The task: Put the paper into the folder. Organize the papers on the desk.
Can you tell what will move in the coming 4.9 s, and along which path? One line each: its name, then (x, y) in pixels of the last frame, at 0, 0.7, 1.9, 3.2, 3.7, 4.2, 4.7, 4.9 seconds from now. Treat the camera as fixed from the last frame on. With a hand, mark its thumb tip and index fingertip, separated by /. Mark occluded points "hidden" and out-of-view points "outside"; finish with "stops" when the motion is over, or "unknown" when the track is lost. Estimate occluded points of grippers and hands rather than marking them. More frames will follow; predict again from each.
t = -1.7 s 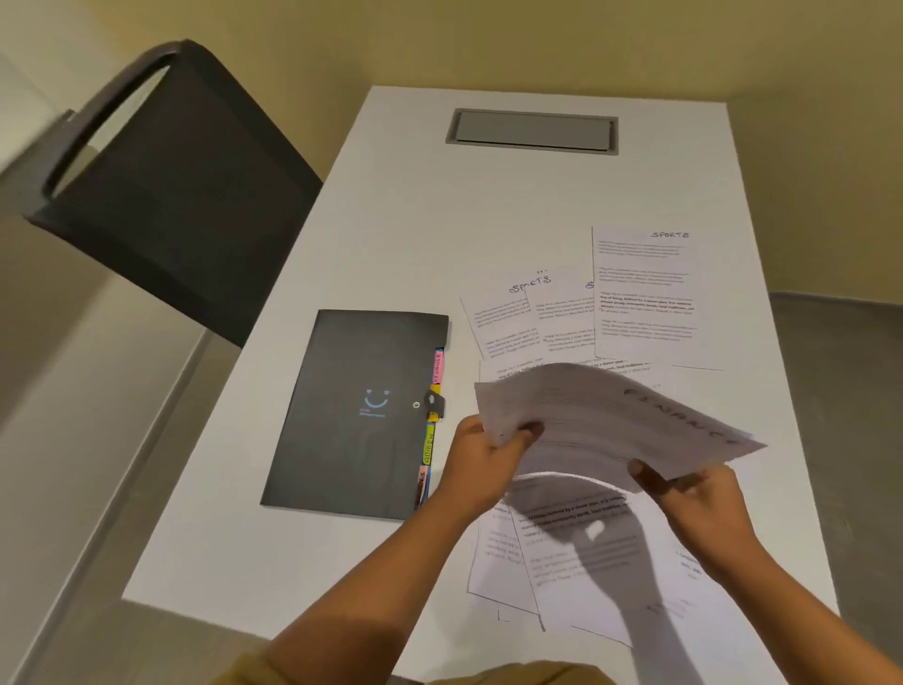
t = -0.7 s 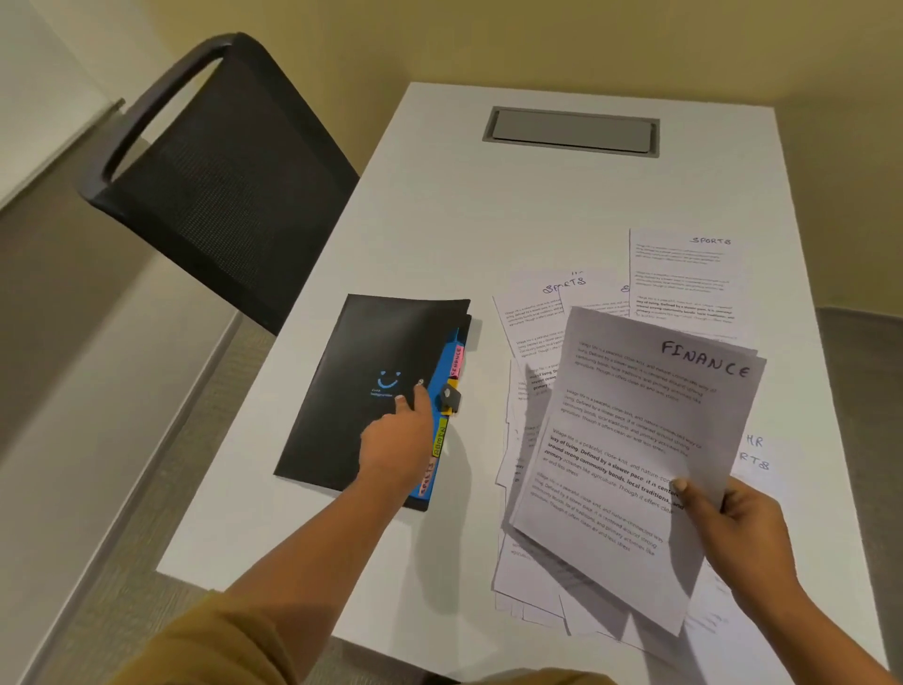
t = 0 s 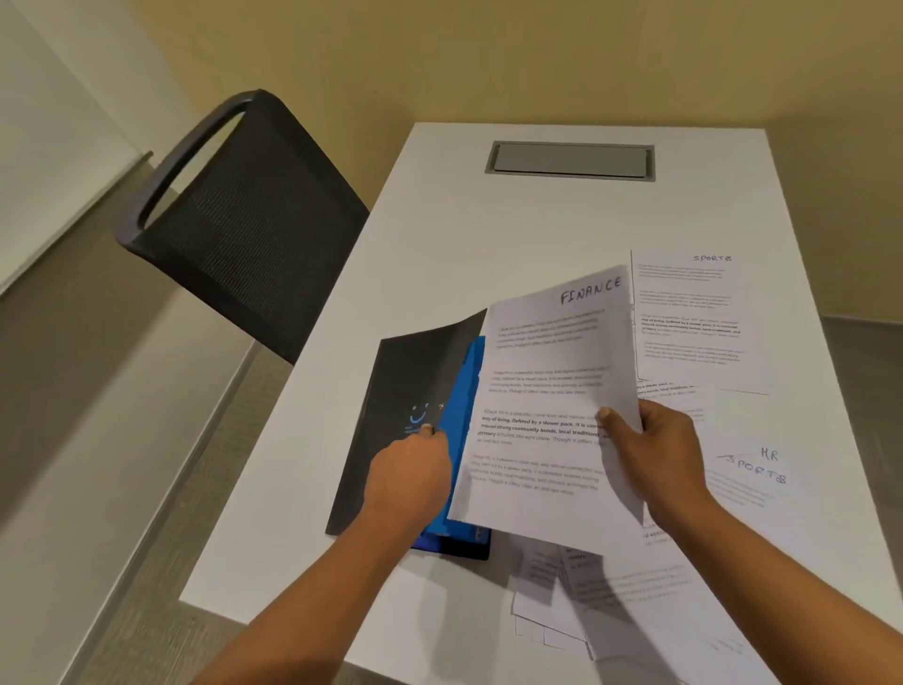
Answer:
papers labeled FINANCE: (553, 417) (515, 423) (485, 394) hidden hidden hidden hidden hidden
black smiley folder: (405, 428) (418, 433) (430, 428) stops
left hand: (434, 451)/(439, 439) (477, 474)/(468, 439) (481, 463)/(470, 427) (607, 445)/(581, 391) (615, 374)/(590, 386) (613, 377)/(617, 378) (606, 371)/(608, 377) (598, 370)/(607, 378)
right hand: (604, 407)/(600, 408) (554, 430)/(548, 429) (480, 464)/(474, 425) (709, 424)/(704, 415) (717, 349)/(761, 367) (711, 362)/(781, 367) (711, 361)/(761, 369) (741, 356)/(747, 363)

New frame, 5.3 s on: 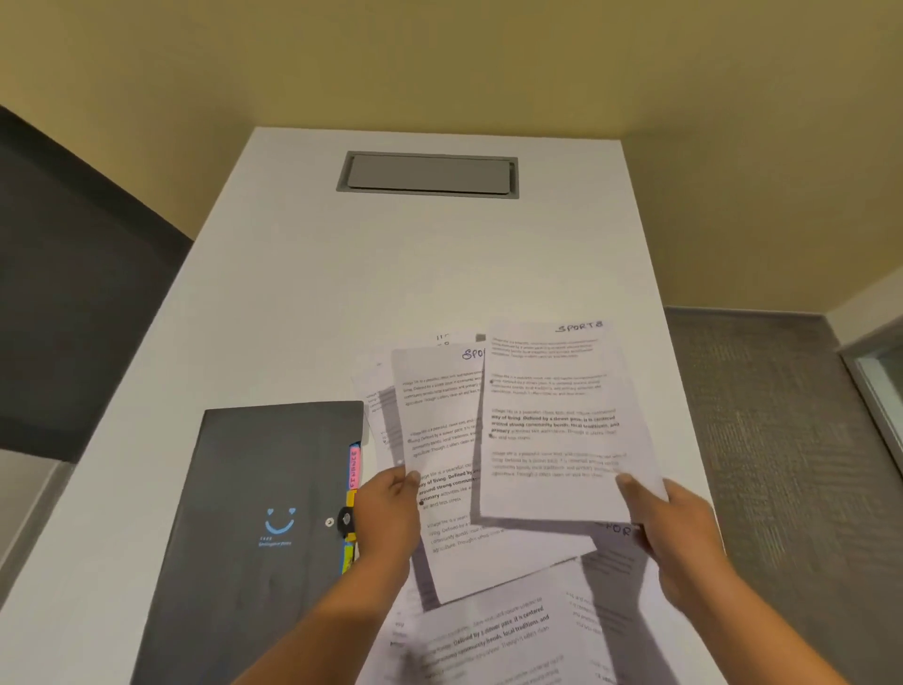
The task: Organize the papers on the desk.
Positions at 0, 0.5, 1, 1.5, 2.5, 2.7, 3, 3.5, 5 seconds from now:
sheet labeled SPORTS: (562, 421) (545, 548) (590, 586) (658, 574) (584, 599) (579, 577) (557, 588) (620, 523) (633, 558)
sheet labeled SPORTS: (459, 477) (419, 517) (481, 526) (544, 479) hidden hidden hidden hidden hidden
sheet labeled SPORTS: (494, 636) (494, 636) (494, 636) (474, 616) (446, 589) (436, 567) (428, 530) hidden hidden
sheet labeled SPORTS: (381, 412) (381, 412) (381, 412) (381, 412) (381, 412) (381, 412) (381, 412) (433, 450) (388, 431)
left hand: (413, 474)/(420, 483) (411, 579)/(423, 568) (430, 592)/(445, 588) (434, 487)/(395, 480) (418, 525)/(459, 515) (422, 498)/(442, 484) (419, 490)/(429, 471) (396, 487)/(383, 485) (311, 505)/(324, 506)
right hand: (622, 479)/(617, 485) (651, 574)/(622, 546) (650, 622)/(634, 592) (703, 626)/(685, 593) (654, 602)/(628, 557) (642, 594)/(619, 549) (634, 620)/(606, 593) (652, 570)/(642, 557) (672, 605)/(667, 591)

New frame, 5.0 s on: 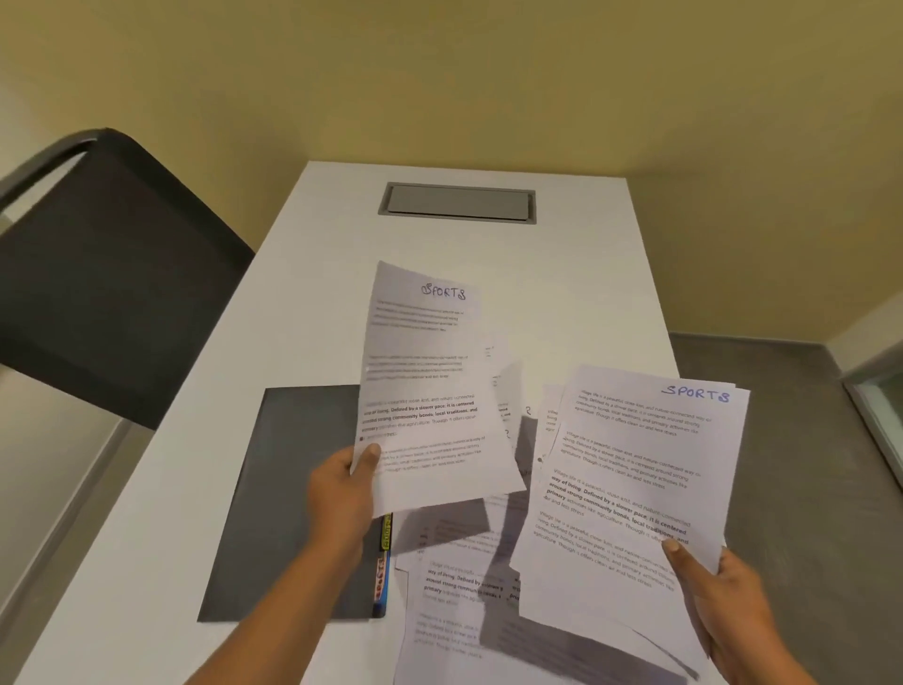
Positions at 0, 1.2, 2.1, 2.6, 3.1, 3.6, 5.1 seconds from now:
sheet labeled SPORTS: (635, 508) (739, 450) hidden hidden hidden hidden hidden
sheet labeled SPORTS: (430, 395) (603, 624) (578, 632) (475, 601) (484, 620) (512, 622) hidden
sheet labeled SPORTS: hidden hidden (590, 634) (586, 602) (596, 610) (605, 607) (558, 496)
left hand: (372, 445)/(382, 447) (504, 569)/(507, 540) (488, 559)/(498, 547) (407, 535)/(403, 529) (413, 553)/(407, 544) (435, 557)/(428, 548) (484, 500)/(481, 480)
right hand: (668, 542)/(663, 534) (623, 600)/(624, 583) (586, 593)/(581, 607) (621, 634)/(683, 643) (635, 642)/(670, 642) (662, 635)/(678, 641) (580, 517)/(580, 492)

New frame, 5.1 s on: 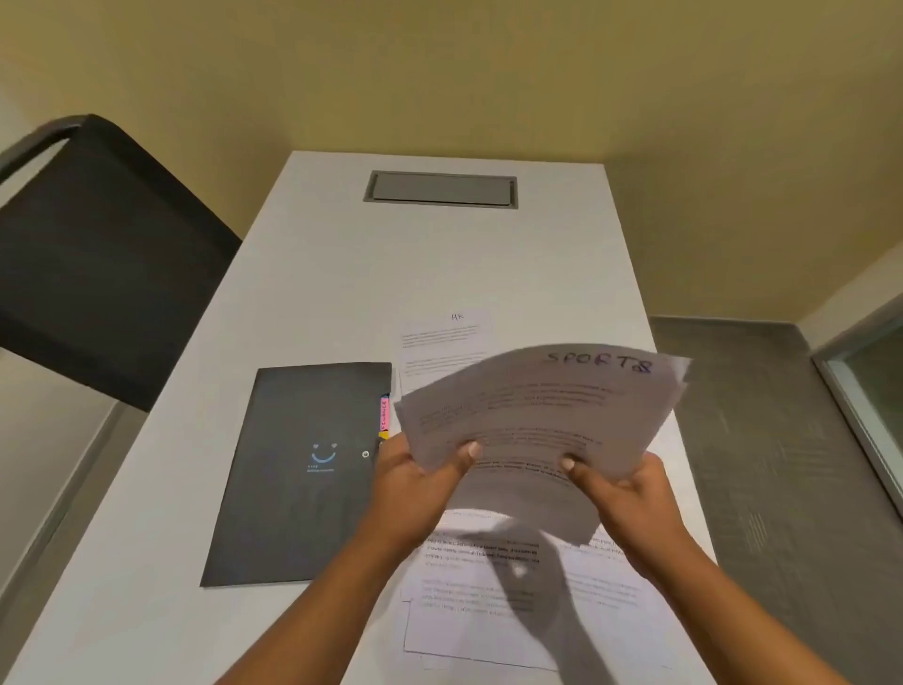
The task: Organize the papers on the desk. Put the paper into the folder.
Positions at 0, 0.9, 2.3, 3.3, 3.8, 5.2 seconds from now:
black smiley folder: (303, 466) (303, 466) (303, 466) (308, 461) (295, 462) (265, 464)
sheet labeled SPORTS: (539, 438) (524, 467) (512, 517) (541, 537) (501, 487) (447, 465)
left hand: (472, 446)/(468, 425) (473, 466)/(462, 444) (376, 553)/(339, 503) (364, 553)/(350, 519) (327, 537)/(317, 524) (311, 561)/(316, 510)
right hand: (560, 459)/(559, 435) (534, 489)/(540, 465) (550, 523)/(546, 532) (583, 542)/(575, 552) (546, 486)/(540, 493) (488, 459)/(490, 458)

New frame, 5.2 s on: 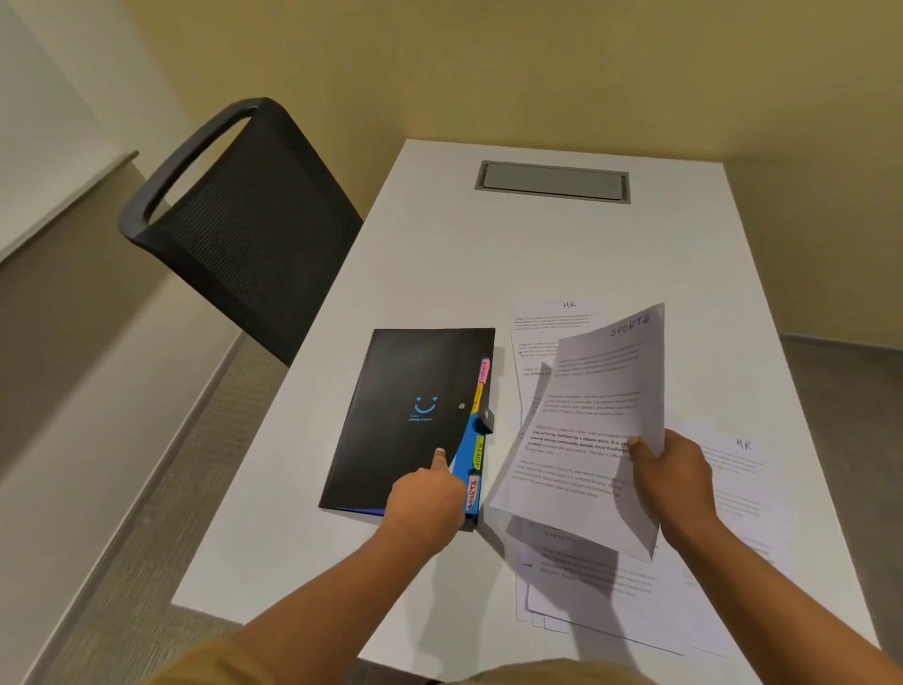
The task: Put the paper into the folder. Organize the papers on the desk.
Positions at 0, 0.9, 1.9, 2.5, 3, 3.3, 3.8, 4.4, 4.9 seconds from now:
sheet labeled SPORTS: (590, 438) (583, 406) (489, 416) (482, 413) (468, 412) (468, 400) (475, 405) hidden hidden
left hand: (450, 511)/(450, 467) (413, 505)/(418, 467) (441, 476)/(436, 496) (452, 496)/(447, 498) (454, 485)/(454, 491) (462, 484)/(459, 483) (466, 483)/(461, 474) (495, 518)/(482, 482) (569, 522)/(547, 495)
right hand: (636, 436)/(632, 437) (623, 404)/(618, 412) (510, 415)/(502, 404) (488, 415)/(497, 402) (469, 420)/(476, 389) (472, 427)/(470, 409) (480, 426)/(479, 421) (632, 516)/(638, 476) (662, 577)/(685, 519)

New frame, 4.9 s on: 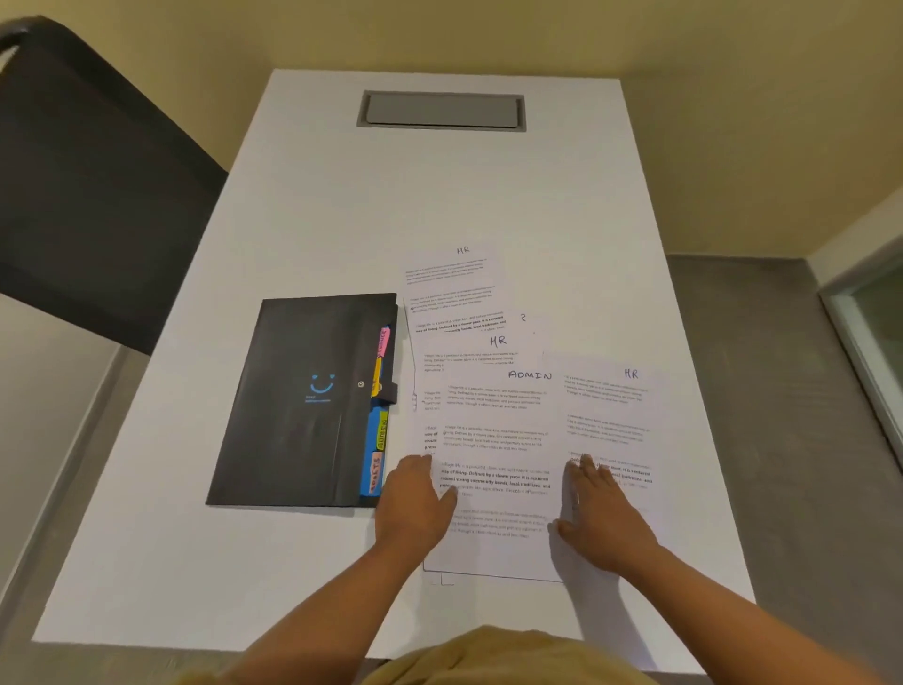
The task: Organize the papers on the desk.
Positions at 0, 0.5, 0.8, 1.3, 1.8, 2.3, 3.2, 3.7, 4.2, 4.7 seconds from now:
sheet labeled ADMIN: (494, 469) (515, 481) (548, 474) (606, 459) (647, 450) (603, 463) (590, 494) (595, 501) (604, 515) (598, 488)
sheet labeled HR: (459, 367) (459, 367) (459, 367) (473, 427) (488, 409) (508, 415) (505, 429) (457, 339) (446, 329) (454, 341)
sheet labeled HR: (456, 301) (456, 301) (456, 301) (456, 301) (472, 295) (501, 306) (534, 281) (534, 281) (511, 272) (507, 292)
left hand: (457, 480)/(438, 455) (465, 477)/(465, 481) (486, 472)/(496, 471) (456, 440)/(407, 435) (440, 408)/(450, 417) (479, 424)/(468, 430) (477, 426)/(467, 428) (422, 333)/(409, 333) (489, 390)/(480, 348) (509, 434)/(507, 404)
right hand: (552, 515)/(574, 456) (556, 513)/(572, 462) (583, 477)/(612, 451) (655, 470)/(645, 460) (692, 470)/(684, 458) (647, 481)/(638, 477) (648, 490)/(639, 485) (652, 500)/(642, 497) (656, 508)/(646, 507) (649, 478)/(656, 491)

